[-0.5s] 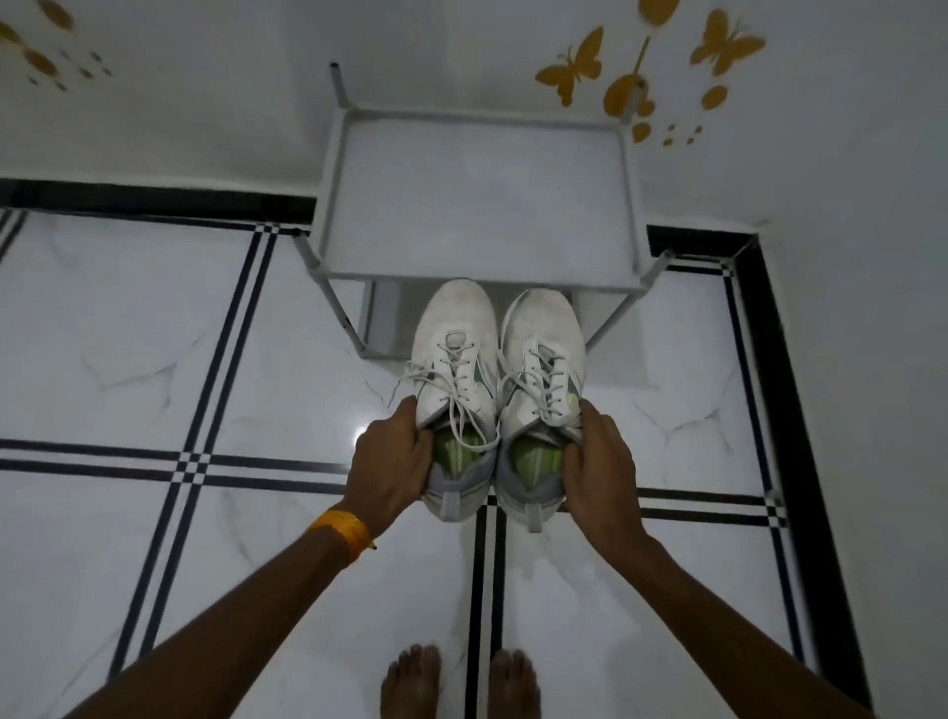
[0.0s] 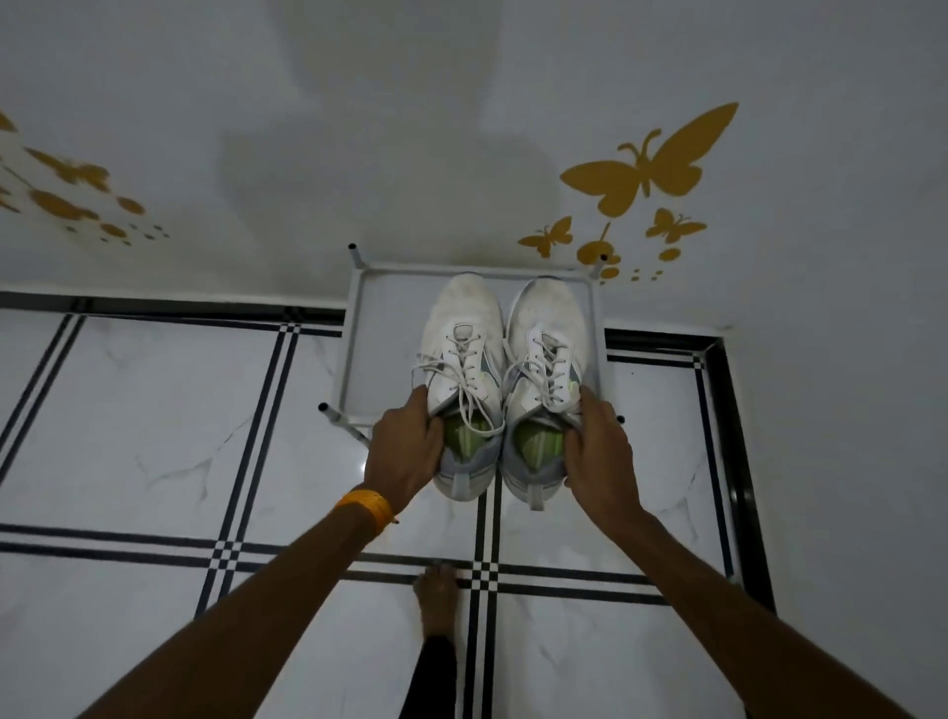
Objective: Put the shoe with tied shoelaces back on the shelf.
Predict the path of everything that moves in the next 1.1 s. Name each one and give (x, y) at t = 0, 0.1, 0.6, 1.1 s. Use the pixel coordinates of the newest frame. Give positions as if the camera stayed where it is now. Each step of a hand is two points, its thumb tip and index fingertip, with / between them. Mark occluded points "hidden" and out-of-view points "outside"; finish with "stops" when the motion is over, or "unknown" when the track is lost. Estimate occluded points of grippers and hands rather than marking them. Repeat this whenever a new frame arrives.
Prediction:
white sneaker with loose laces: (464, 385) (459, 362) (455, 336) (453, 330)
white sneaker with tied laces: (544, 388) (531, 366) (509, 340) (507, 330)
left hand: (434, 406)/(434, 392) (432, 382)/(431, 372) (434, 352)/(433, 347) (447, 345)/(430, 336)
right hand: (575, 423)/(578, 385) (562, 396)/(561, 363) (531, 360)/(532, 343) (519, 348)/(537, 323)

